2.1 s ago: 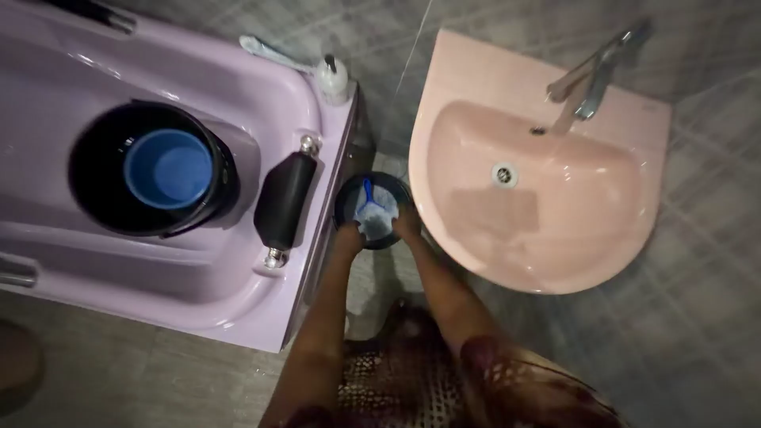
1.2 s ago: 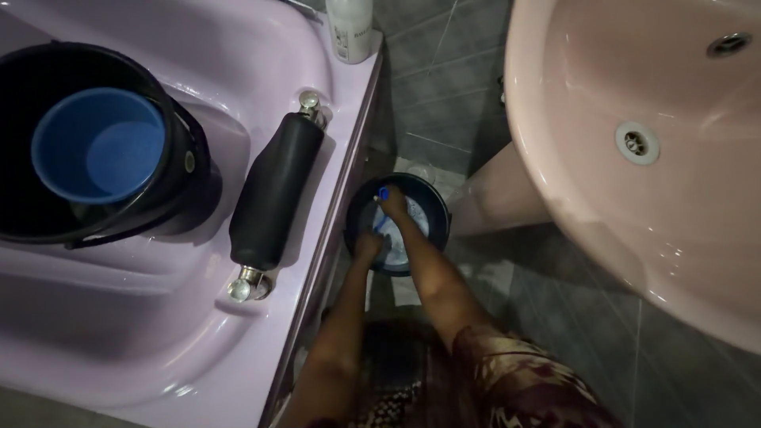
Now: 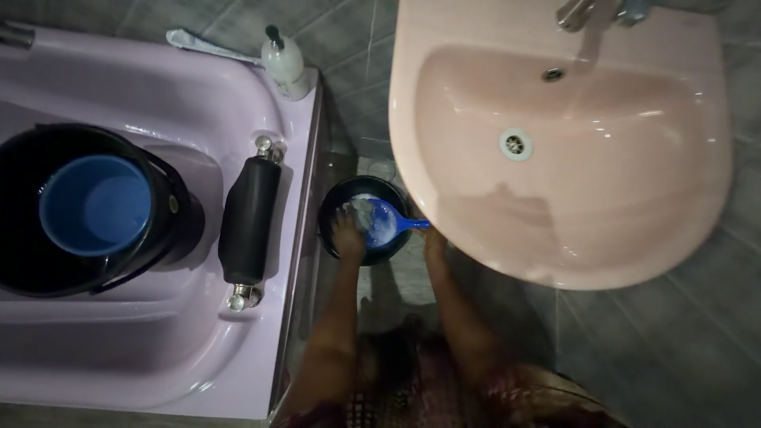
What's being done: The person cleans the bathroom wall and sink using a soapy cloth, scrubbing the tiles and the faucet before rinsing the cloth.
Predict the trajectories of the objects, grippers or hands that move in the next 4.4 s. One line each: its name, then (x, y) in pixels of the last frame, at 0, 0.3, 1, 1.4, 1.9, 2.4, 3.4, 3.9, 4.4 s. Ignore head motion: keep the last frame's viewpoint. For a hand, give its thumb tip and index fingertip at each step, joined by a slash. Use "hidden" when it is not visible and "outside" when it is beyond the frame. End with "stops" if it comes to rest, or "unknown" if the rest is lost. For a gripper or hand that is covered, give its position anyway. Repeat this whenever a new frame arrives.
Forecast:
blue plastic water dipper: (380, 222) (383, 227) (389, 237) (462, 199) outside (696, 61) (732, 34) stops
grey cleaning cloth: (359, 214) (356, 210) (344, 220) (362, 172) (564, 63) (552, 90) (561, 82) (529, 87) outside
left hand: (362, 231)/(349, 206) (354, 217)/(356, 209) (361, 259)/(326, 255) (359, 227)/(317, 208) (558, 58)/(509, 50) (524, 86)/(526, 65) (574, 61)/(565, 56) (536, 92)/(527, 93) outside
right hand: (432, 207)/(437, 203) (441, 219)/(440, 215) (476, 233)/(463, 235) (571, 219)/(534, 221) outside/(737, 114) (703, 90)/(682, 89) (551, 103)/(564, 64) (530, 101)/(532, 93) outside

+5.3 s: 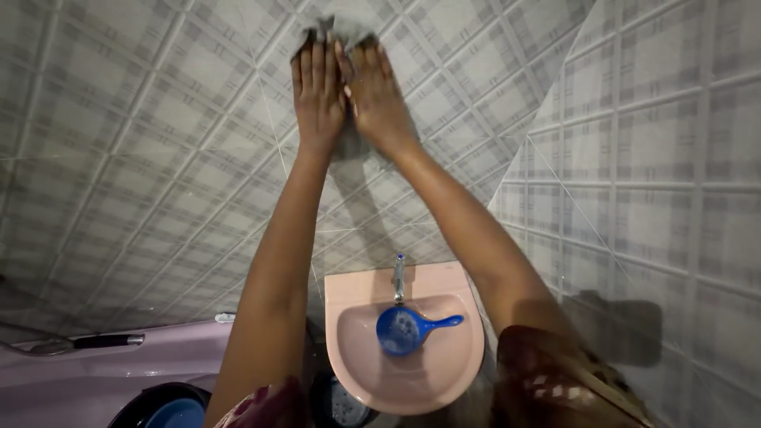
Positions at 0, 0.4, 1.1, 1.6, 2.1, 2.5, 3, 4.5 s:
grey cleaning cloth: (344, 53) (341, 155) (376, 65) (398, 62) (379, 54) (345, 47) (406, 121) (501, 82)
left hand: (344, 77)/(330, 40) (345, 171)/(335, 150) (368, 9)/outside (370, 27)/(367, 2) (358, 86)/(350, 52) (340, 88)/(308, 65) (395, 138)/(381, 108) (478, 96)/(498, 58)
right hand: (347, 91)/(343, 49) (354, 179)/(343, 155) (397, 4)/outside (427, 75)/(432, 55) (374, 86)/(358, 50) (335, 89)/(330, 55) (391, 138)/(401, 104) (473, 96)/(510, 71)

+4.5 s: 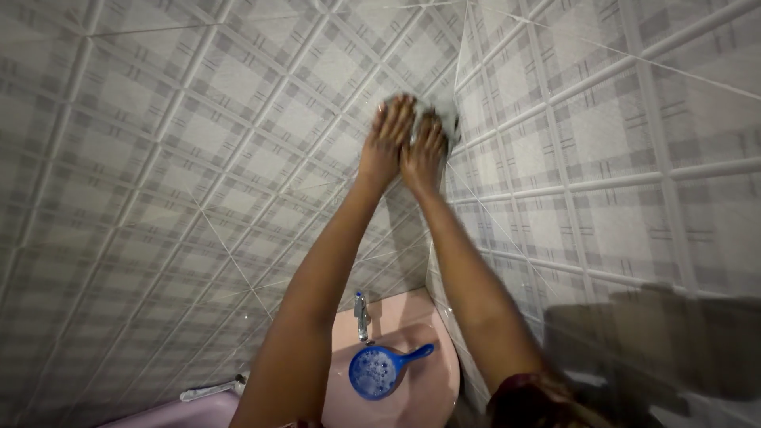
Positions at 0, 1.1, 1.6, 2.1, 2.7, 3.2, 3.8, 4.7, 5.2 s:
grey cleaning cloth: (422, 125) (399, 185) (382, 231) (353, 240) (360, 154) (416, 109) (377, 157) (327, 189) (378, 194)
left hand: (405, 140)/(413, 106) (372, 205)/(381, 188) (348, 232)/(343, 229) (359, 213)/(352, 211) (341, 148)/(337, 142) (404, 134)/(403, 103) (360, 176)/(361, 154) (313, 207)/(311, 183) (363, 204)/(369, 179)
right hand: (401, 140)/(428, 115) (382, 200)/(385, 174) (393, 212)/(401, 201) (374, 226)/(370, 221) (353, 174)/(355, 144) (402, 131)/(417, 99) (365, 170)/(378, 142) (318, 195)/(321, 167) (362, 199)/(384, 176)

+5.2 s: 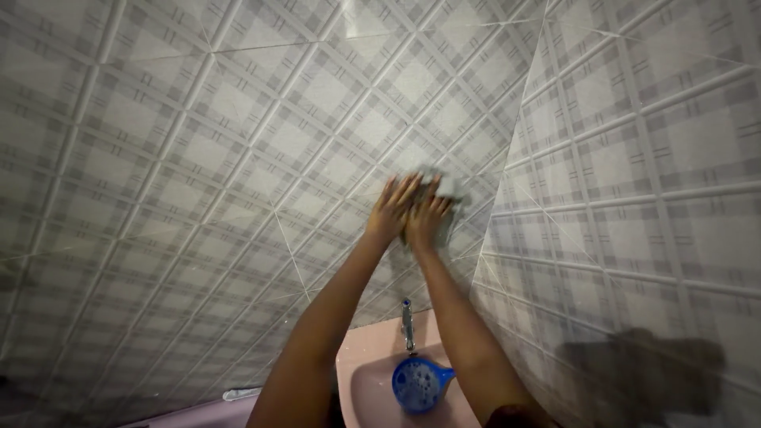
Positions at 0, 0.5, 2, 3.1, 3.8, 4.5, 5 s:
grey cleaning cloth: (424, 196) (307, 145) (422, 241) (419, 240) (432, 255) (458, 278) (387, 246)
left hand: (410, 206)/(417, 181) (311, 176)/(289, 153) (405, 253)/(417, 231) (402, 252)/(413, 228) (416, 263)/(434, 243) (418, 278)/(422, 272) (375, 257)/(374, 247)
right hand: (408, 201)/(432, 178) (310, 173)/(308, 151) (407, 245)/(430, 233) (409, 237)/(437, 223) (434, 269)/(429, 251) (442, 261)/(453, 259) (384, 252)/(393, 240)

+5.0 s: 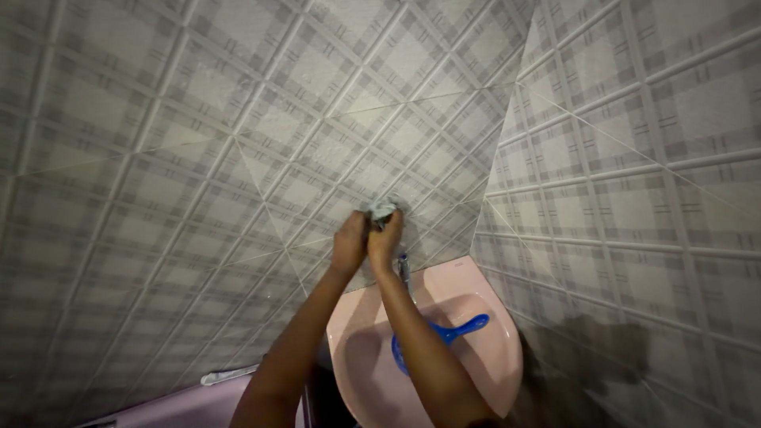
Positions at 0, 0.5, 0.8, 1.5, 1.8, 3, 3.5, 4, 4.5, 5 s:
grey cleaning cloth: (380, 215) (340, 264) (357, 285) (425, 215) (401, 181) (534, 187) (588, 140) (568, 134) (596, 166) (617, 75)
left hand: (368, 228)/(366, 217) (335, 274)/(331, 268) (342, 266)/(340, 255) (354, 241)/(349, 231) (383, 233)/(380, 215) (526, 123)/(534, 114) (536, 70)/(547, 69) (606, 62)/(613, 56) (575, 41)/(585, 20) (598, 101)/(597, 80)
right hand: (376, 221)/(387, 208) (340, 271)/(343, 259) (356, 271)/(369, 264) (419, 198)/(424, 202) (386, 170)/(397, 173) (543, 112)/(528, 136) (642, 118)/(632, 105) (569, 146)/(576, 125) (638, 137)/(649, 132) (613, 104)/(619, 72)

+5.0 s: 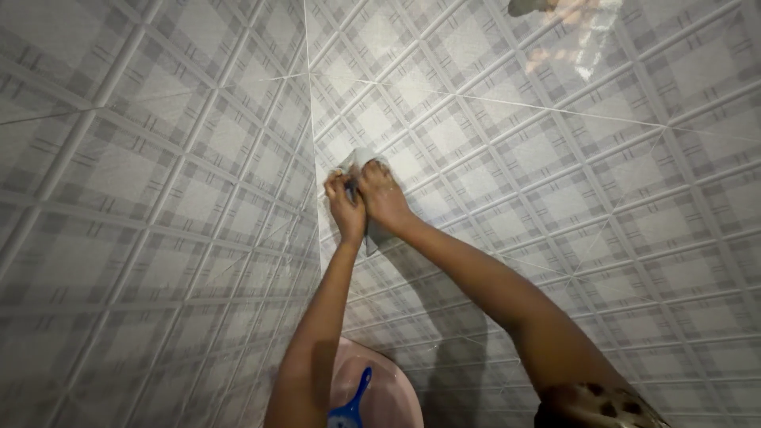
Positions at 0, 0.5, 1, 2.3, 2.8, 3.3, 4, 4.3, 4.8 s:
grey cleaning cloth: (358, 170) (357, 101) (355, 173) (386, 136) (344, 164) (419, 181) (454, 168) (406, 241) (430, 188)
left hand: (354, 188)/(348, 175) (364, 125)/(341, 104) (365, 185)/(337, 174) (390, 177)/(374, 150) (353, 181)/(330, 169) (421, 201)/(401, 183) (457, 193)/(436, 173) (420, 251)/(393, 240) (433, 217)/(413, 200)
right hand: (363, 188)/(358, 168) (365, 132)/(359, 102) (365, 193)/(350, 168) (390, 161)/(390, 140) (353, 186)/(344, 163) (425, 207)/(422, 177) (460, 189)/(455, 160) (414, 268)/(402, 243) (438, 215)/(433, 194)

